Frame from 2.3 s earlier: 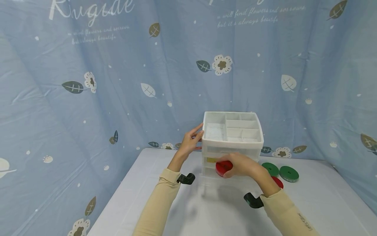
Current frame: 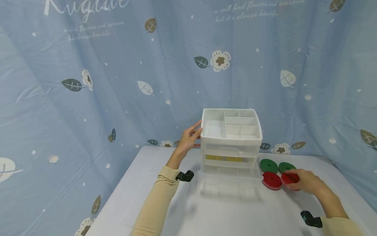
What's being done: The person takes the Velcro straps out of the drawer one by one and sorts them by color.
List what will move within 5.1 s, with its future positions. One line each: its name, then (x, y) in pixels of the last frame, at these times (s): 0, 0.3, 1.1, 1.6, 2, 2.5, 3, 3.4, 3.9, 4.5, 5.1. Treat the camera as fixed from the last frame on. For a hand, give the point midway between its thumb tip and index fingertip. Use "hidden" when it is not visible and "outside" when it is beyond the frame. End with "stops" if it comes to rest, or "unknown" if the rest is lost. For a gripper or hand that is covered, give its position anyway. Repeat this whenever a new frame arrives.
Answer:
right hand: (288, 182) (289, 184) (287, 185) (287, 185) (287, 186) (285, 185) (272, 181) (256, 192) (244, 199) (230, 188) (229, 184)

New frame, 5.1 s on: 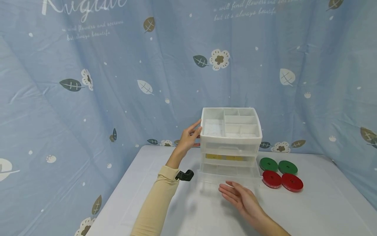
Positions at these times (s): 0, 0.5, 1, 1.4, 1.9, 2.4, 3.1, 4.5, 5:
clear plastic drawer: (229, 174) (229, 174) (229, 173) (230, 168) (229, 163) (229, 159) stops
right hand: (229, 183) (229, 180) (228, 180) (228, 175) (228, 166) (228, 162) (228, 160) (228, 171) (229, 172)

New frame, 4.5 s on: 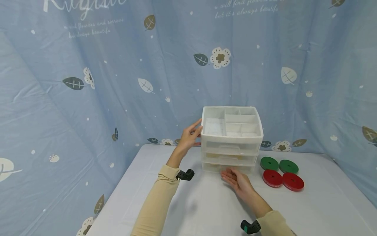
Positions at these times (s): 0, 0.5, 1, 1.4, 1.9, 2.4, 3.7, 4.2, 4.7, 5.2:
clear plastic drawer: (229, 168) (229, 168) (229, 168) (229, 168) (229, 175) (228, 180) stops
right hand: (229, 170) (229, 171) (229, 170) (229, 171) (230, 181) (230, 190) (229, 196) (222, 199) (222, 198) (229, 182)

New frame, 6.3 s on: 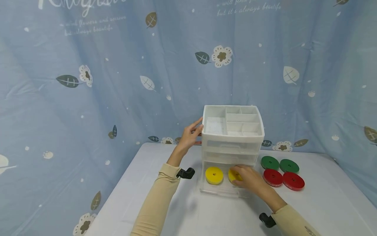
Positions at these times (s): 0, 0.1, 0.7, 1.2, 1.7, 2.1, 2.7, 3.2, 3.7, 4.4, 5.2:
yellow Velcro strap roll: (235, 175) (235, 175) (234, 175) (235, 175) (234, 176) (235, 177) (238, 179) (254, 177) (274, 185) (275, 198) (272, 197)
right hand: (231, 178) (231, 178) (230, 179) (230, 179) (230, 180) (230, 182) (233, 182) (249, 181) (269, 187) (270, 200) (267, 200)

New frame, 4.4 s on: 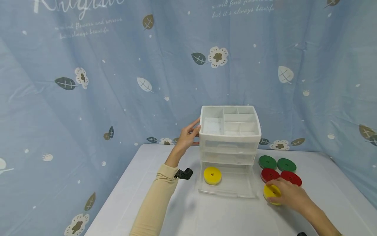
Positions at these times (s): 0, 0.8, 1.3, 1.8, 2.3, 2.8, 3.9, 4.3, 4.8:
right hand: (268, 196) (265, 196) (265, 196) (265, 196) (259, 190) (242, 183) (213, 178) (208, 176) (205, 177)

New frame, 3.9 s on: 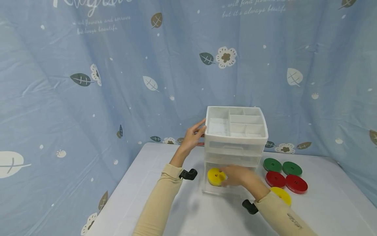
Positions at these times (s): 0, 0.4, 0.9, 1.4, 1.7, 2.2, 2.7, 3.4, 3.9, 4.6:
yellow Velcro strap roll: (216, 176) (216, 176) (214, 176) (213, 175) (213, 176) (213, 176) (215, 177) (219, 176) (227, 175) (244, 175)
right hand: (219, 181) (213, 179) (210, 180) (210, 180) (209, 180) (209, 180) (211, 181) (214, 181) (222, 179) (239, 179)

